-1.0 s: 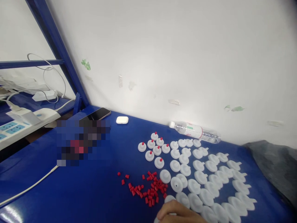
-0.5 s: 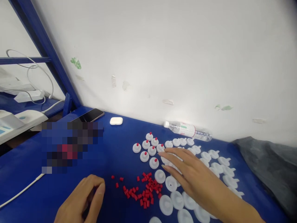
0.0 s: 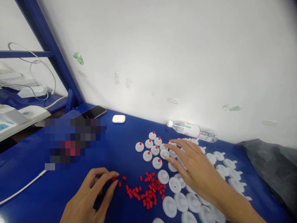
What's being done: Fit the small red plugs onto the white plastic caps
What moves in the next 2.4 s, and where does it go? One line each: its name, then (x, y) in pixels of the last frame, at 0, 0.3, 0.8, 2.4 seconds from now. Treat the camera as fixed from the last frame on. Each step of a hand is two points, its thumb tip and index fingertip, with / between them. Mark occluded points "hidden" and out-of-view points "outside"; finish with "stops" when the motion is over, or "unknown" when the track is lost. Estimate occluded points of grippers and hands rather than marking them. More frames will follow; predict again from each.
left hand: (115, 183)/(116, 173) (115, 187)/(120, 175) (116, 187)/(121, 176) (91, 194)/outside
right hand: (170, 158)/(165, 149) (168, 162)/(162, 157) (165, 162)/(160, 146) (165, 171)/(148, 157)

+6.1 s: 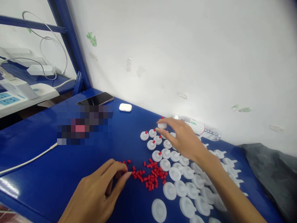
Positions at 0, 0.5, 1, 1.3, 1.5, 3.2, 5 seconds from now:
white plastic cap: (162, 125) (133, 202) (163, 124) (161, 129) stops
white plastic cap: (158, 140) (158, 140) (158, 140) (158, 140) (158, 140) (164, 142) hidden
white plastic cap: (157, 156) (157, 156) (157, 156) (157, 156) (157, 156) (157, 156) (165, 146)
small red plug: (160, 154) (160, 154) (160, 154) (160, 154) (160, 154) (160, 154) (88, 166)
right hand: (158, 129)/(156, 125) (133, 197)/(121, 200) (162, 131)/(158, 124) (163, 134)/(156, 126) (163, 135)/(155, 128) (162, 140)/(162, 139) (159, 148)/(156, 146)

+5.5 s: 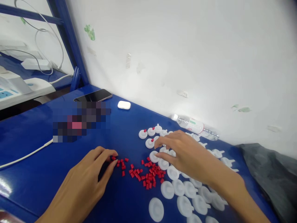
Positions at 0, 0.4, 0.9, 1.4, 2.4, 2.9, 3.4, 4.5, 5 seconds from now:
white plastic cap: (143, 134) (143, 134) (143, 134) (143, 134) (131, 188) (124, 193) (148, 136) (145, 136) (145, 136)
white plastic cap: (151, 132) (151, 132) (151, 132) (151, 132) (151, 132) (151, 132) (151, 132) hidden (129, 181)
white plastic cap: (150, 143) (149, 140) (129, 197) (152, 145) (144, 145) stops
small red plug: (145, 131) (145, 131) (145, 131) (145, 131) (114, 182) hidden hidden hidden hidden
small red plug: (153, 128) (153, 128) (153, 128) (153, 128) (153, 128) (153, 128) (153, 128) (123, 167) hidden
left hand: (115, 159)/(115, 155) (114, 158)/(116, 151) (116, 191)/(119, 201) unknown
right hand: (157, 152)/(155, 150) (146, 153)/(147, 146) (126, 189)/(121, 195) (153, 148)/(146, 150) (130, 176)/(125, 190) (119, 194)/(122, 204) (149, 142)/(144, 136) (137, 165)/(126, 171) (133, 178)/(122, 185)

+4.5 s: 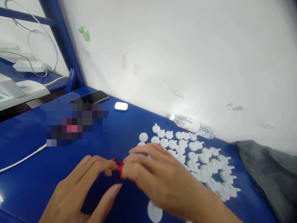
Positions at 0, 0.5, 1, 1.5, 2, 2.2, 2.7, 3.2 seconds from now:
white plastic cap: hidden (127, 183) (147, 130) stops
right hand: (135, 167)/(124, 173) (131, 179)/(120, 187) (154, 136)/(145, 128) (161, 131)/(154, 125) (162, 133)/(152, 125) (185, 119)/(173, 114) (243, 142)/(221, 143) (233, 149)/(205, 142)

